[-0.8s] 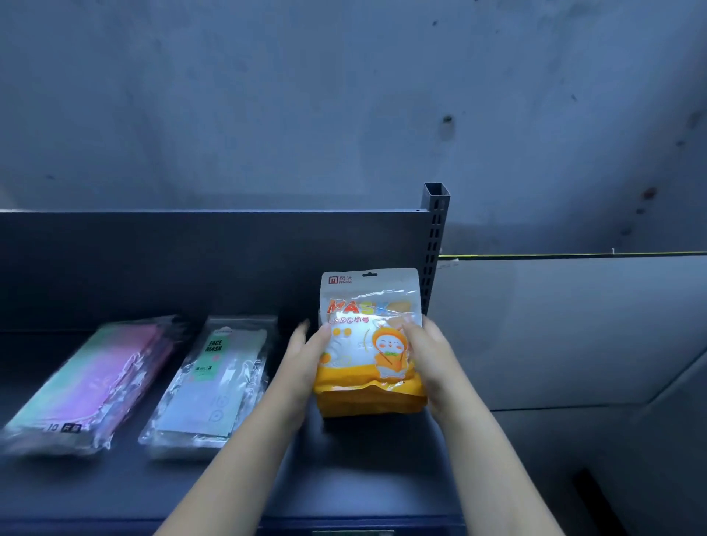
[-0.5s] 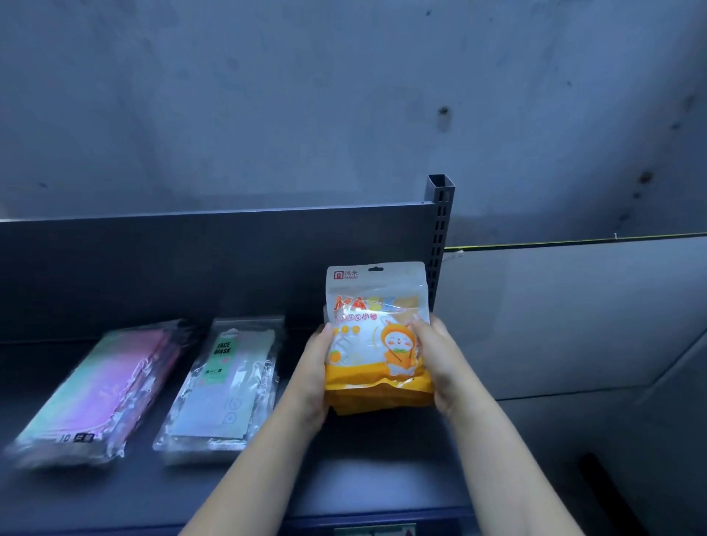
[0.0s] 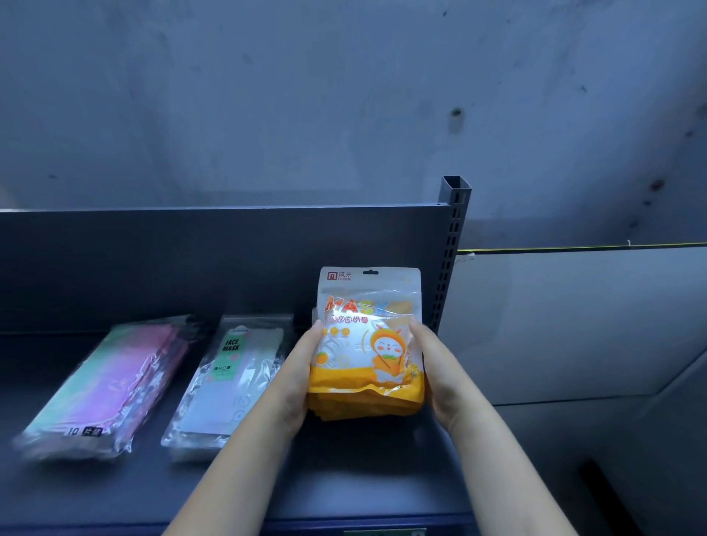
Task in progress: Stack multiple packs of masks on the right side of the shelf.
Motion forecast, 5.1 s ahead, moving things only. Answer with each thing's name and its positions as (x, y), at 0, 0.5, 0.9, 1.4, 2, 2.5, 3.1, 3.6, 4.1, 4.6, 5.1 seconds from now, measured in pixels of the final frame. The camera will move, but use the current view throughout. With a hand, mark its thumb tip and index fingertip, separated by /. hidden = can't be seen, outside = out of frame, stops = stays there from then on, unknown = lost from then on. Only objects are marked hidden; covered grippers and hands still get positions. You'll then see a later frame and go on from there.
left hand: (325, 321)/(349, 333) (317, 318)/(345, 332) (331, 311)/(352, 329) (321, 303)/(315, 310) (352, 365)/(348, 317) (353, 377)/(346, 324) (351, 364)/(336, 322) (372, 381)/(338, 312) (371, 350)/(330, 302) (374, 350)/(340, 297) (385, 422)/(326, 332)
right hand: (407, 317)/(397, 325) (405, 318)/(389, 331) (400, 310)/(389, 328) (398, 304)/(391, 324) (406, 292)/(423, 288) (375, 298)/(382, 278) (372, 283)/(381, 277) (398, 328)/(418, 308) (399, 316)/(405, 307) (409, 320)/(406, 311) (411, 324)/(408, 320)

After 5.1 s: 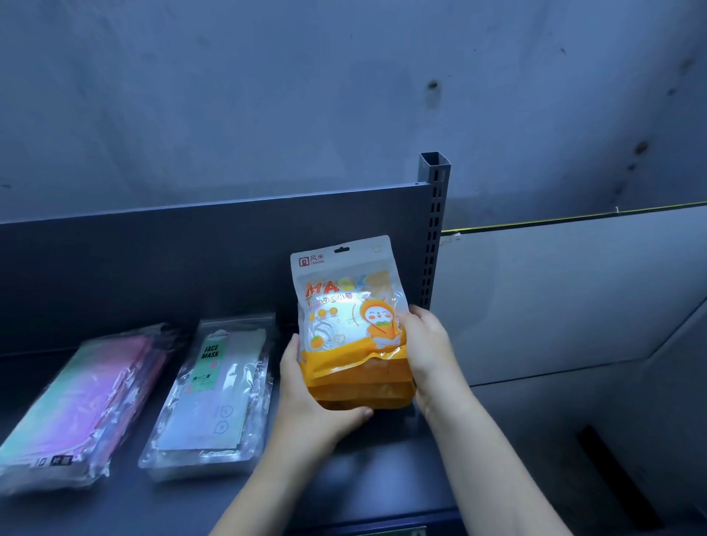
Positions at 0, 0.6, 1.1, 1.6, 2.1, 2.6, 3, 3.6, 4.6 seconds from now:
stack of yellow and white mask packs: (352, 325) (350, 337) (349, 340) (354, 342) (357, 344) (359, 345) (357, 345) stops
left hand: (375, 420)/(308, 330) (354, 405)/(333, 343) (362, 426)/(317, 336) (343, 364)/(314, 317) (319, 334)/(293, 301) (310, 323)/(301, 327) (312, 325)/(337, 337) (305, 325)/(330, 334) (310, 323)/(338, 332)
right hand: (398, 314)/(395, 309) (390, 315)/(383, 312) (388, 323)/(387, 309) (402, 329)/(375, 312) (410, 310)/(419, 300) (408, 305)/(404, 314) (394, 318)/(372, 330) (390, 309)/(367, 324) (397, 309)/(366, 326)

